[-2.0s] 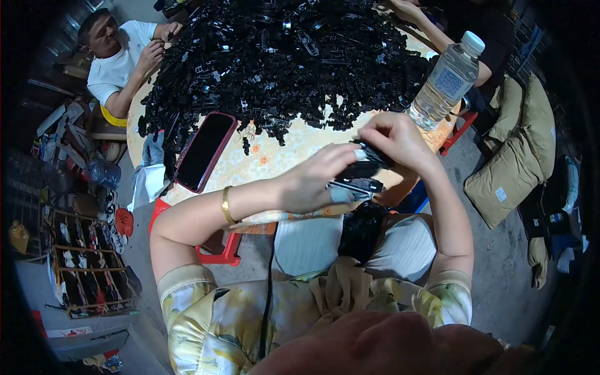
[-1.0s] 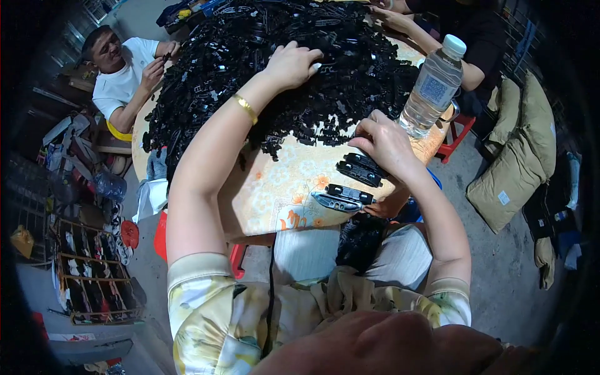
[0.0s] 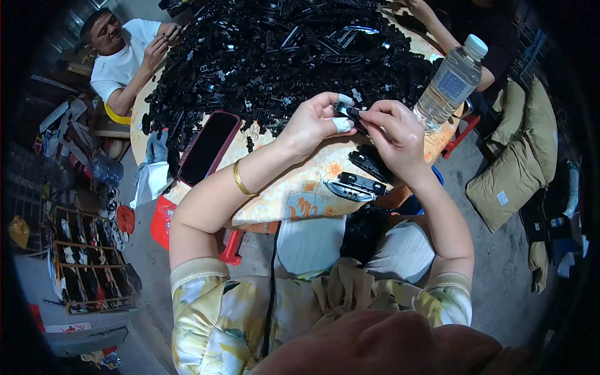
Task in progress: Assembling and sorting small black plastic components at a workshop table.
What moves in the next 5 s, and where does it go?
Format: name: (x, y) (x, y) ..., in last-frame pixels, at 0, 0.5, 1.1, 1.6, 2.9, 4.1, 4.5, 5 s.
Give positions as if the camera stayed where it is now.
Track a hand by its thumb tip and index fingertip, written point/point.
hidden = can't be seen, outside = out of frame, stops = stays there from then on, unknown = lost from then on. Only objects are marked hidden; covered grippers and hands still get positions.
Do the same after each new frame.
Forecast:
black oblong plastic part: (350, 113) (355, 119) (357, 152) (361, 174) stops
black oblong plastic part: hidden hidden (300, 50) (283, 42) (349, 112) (348, 162) stops
black oblong plastic part: hidden hidden hidden hidden hidden (295, 37) (351, 119) (343, 118)
small black plastic clip: hidden hidden hidden hidden hidden (347, 128) (364, 114) (351, 117)
left hand: (349, 122)/(350, 104) (349, 121)/(348, 103) (301, 63)/(297, 42) (289, 47)/(284, 30) (353, 119)/(356, 100) (300, 48)/(300, 32) (345, 127)/(350, 110) (344, 127)/(347, 106)
right hand: (368, 124)/(367, 114) (364, 129)/(361, 115) (367, 148)/(368, 145) (364, 127)/(372, 117) (369, 131)/(365, 119) (356, 132)/(361, 125) (369, 122)/(370, 111) (364, 133)/(359, 121)

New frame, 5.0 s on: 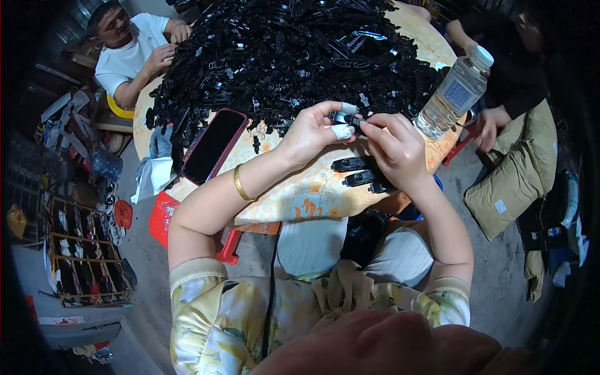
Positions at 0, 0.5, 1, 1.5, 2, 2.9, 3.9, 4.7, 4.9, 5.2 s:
black oblong plastic part: (352, 121) (355, 134) (350, 154) (350, 154) (350, 154) (350, 154) (350, 154) hidden hidden hidden
black oblong plastic part: hidden hidden hidden (308, 59) (345, 118) (343, 136) (359, 132) hidden hidden hidden
left hand: (350, 130)/(354, 110) (354, 140)/(357, 123) (326, 70)/(321, 55) (307, 63)/(305, 50) (343, 129)/(348, 115) (347, 119)/(354, 127) (344, 144)/(356, 128) (332, 144)/(340, 118) (252, 76)/(254, 58) (256, 84)/(260, 67)
right hand: (370, 137)/(366, 125) (360, 147)/(362, 131) (354, 127)/(358, 114) (357, 122)/(357, 111) (366, 127)/(365, 118) (365, 146)/(356, 134) (375, 145)/(378, 125) (430, 337)/(433, 334) (432, 326)/(433, 325) (436, 313)/(434, 312)

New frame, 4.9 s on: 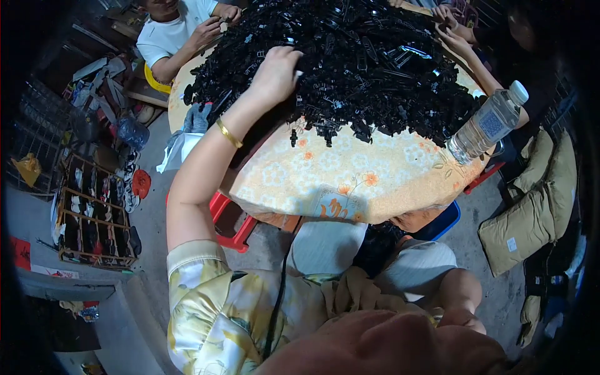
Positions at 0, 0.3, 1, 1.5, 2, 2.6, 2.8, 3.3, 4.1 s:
black oblong plastic part: hidden hidden (362, 112) (371, 153) (383, 146) (373, 136) (377, 143) (382, 180) (382, 180)
left hand: (300, 71)/(304, 55) (303, 80)/(309, 64) (368, 98)/(360, 88) (372, 155)/(380, 144) (377, 150)/(384, 139) (377, 145)/(382, 132) (376, 152)/(380, 136) (357, 87)/(354, 79) (367, 56)/(358, 36)
right hand: (429, 343)/(431, 342) (435, 331)/(433, 330) (393, 274)/(388, 268) (393, 140)/(396, 132) (396, 148)/(396, 137) (389, 153)/(392, 140) (383, 160)/(387, 144) (372, 148)/(374, 135) (382, 154)/(389, 148)

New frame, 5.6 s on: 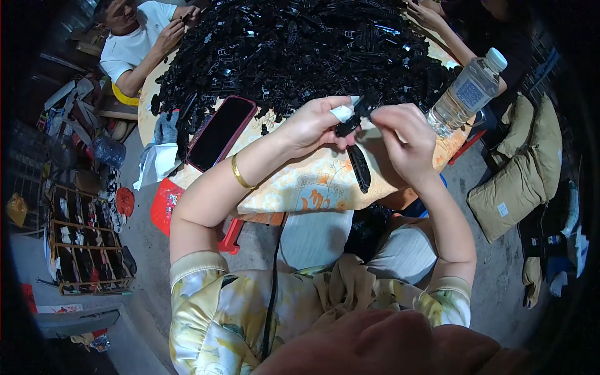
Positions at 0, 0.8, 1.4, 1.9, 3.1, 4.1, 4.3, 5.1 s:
glossy black oval plastic shell: (353, 118) (363, 129) (378, 158) stops
black oblong plastic part: hidden hidden hidden hidden (362, 106) (359, 123) (366, 128) (362, 137)
left hand: (351, 105)/(365, 108) (351, 138)/(359, 122) (371, 161)/(373, 144) (361, 60)/(364, 49) (365, 117)/(371, 101) (363, 139)/(371, 122) (362, 140)/(368, 121) (366, 75)/(363, 66)
right hand: (381, 125)/(378, 117) (371, 138)/(375, 120) (381, 126)/(386, 114) (389, 119)/(390, 109) (383, 124)/(382, 117) (375, 135)/(377, 114) (375, 140)/(379, 121) (386, 126)/(390, 115)

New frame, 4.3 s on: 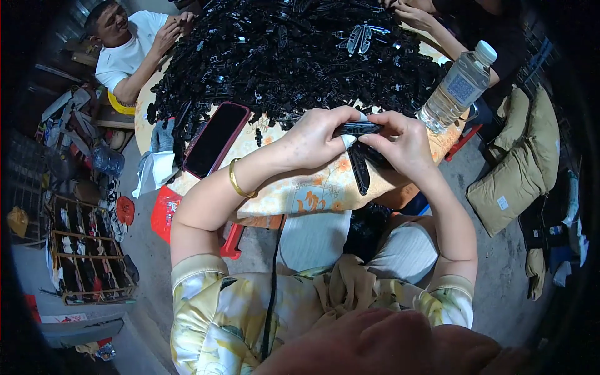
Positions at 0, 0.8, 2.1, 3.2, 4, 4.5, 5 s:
black oblong plastic part: hidden hidden (359, 108) (345, 154) (337, 172) stops
glossy black oval plastic shell: hidden hidden hidden hidden (361, 42) (345, 88) (356, 110)
left hand: (353, 140)/(359, 121) (356, 75)/(353, 67) (363, 119)/(367, 108) (354, 164)/(362, 135) (354, 55)/(350, 42) (345, 96)/(346, 82) (353, 117)/(357, 104)
right hand: (367, 139)/(370, 120) (378, 125)/(381, 114) (378, 122)/(377, 114) (367, 118)/(369, 108) (370, 121)/(372, 113) (377, 117)/(382, 108) (387, 116)/(388, 109)

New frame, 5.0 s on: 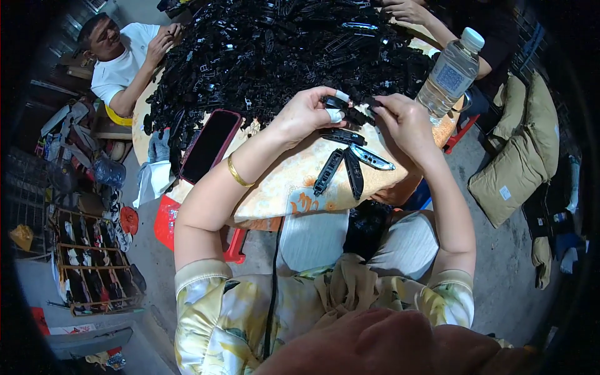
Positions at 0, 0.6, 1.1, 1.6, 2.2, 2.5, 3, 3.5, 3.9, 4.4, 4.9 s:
glossy black oval plastic shell: (343, 109) (345, 108) (343, 109) (350, 109) (352, 148) stops
black oblong plastic part: hidden hidden hidden hidden hidden (321, 35) (347, 105) (344, 104) (345, 109) (347, 119) (356, 116)
small black plastic clip: hidden hidden hidden hidden (355, 118) (362, 115) (369, 103) (354, 105) hidden hidden hidden
left hand: (341, 117)/(346, 103) (346, 119)/(347, 99) (347, 114)/(348, 98) (350, 118)/(354, 103) (336, 44)/(332, 32) (327, 43)/(326, 34) (354, 119)/(356, 101) (350, 115)/(352, 98) (340, 98)/(357, 99) (347, 122)/(353, 120) (345, 112)/(343, 95)
right hand: (376, 112)/(377, 105) (368, 122)/(369, 114) (359, 125)/(358, 102) (364, 119)/(362, 108) (363, 123)/(367, 117) (367, 114)/(369, 103) (370, 108)/(368, 96) (365, 113)/(365, 104) (371, 113)/(368, 103) (364, 129)/(361, 115) (365, 127)/(366, 111)

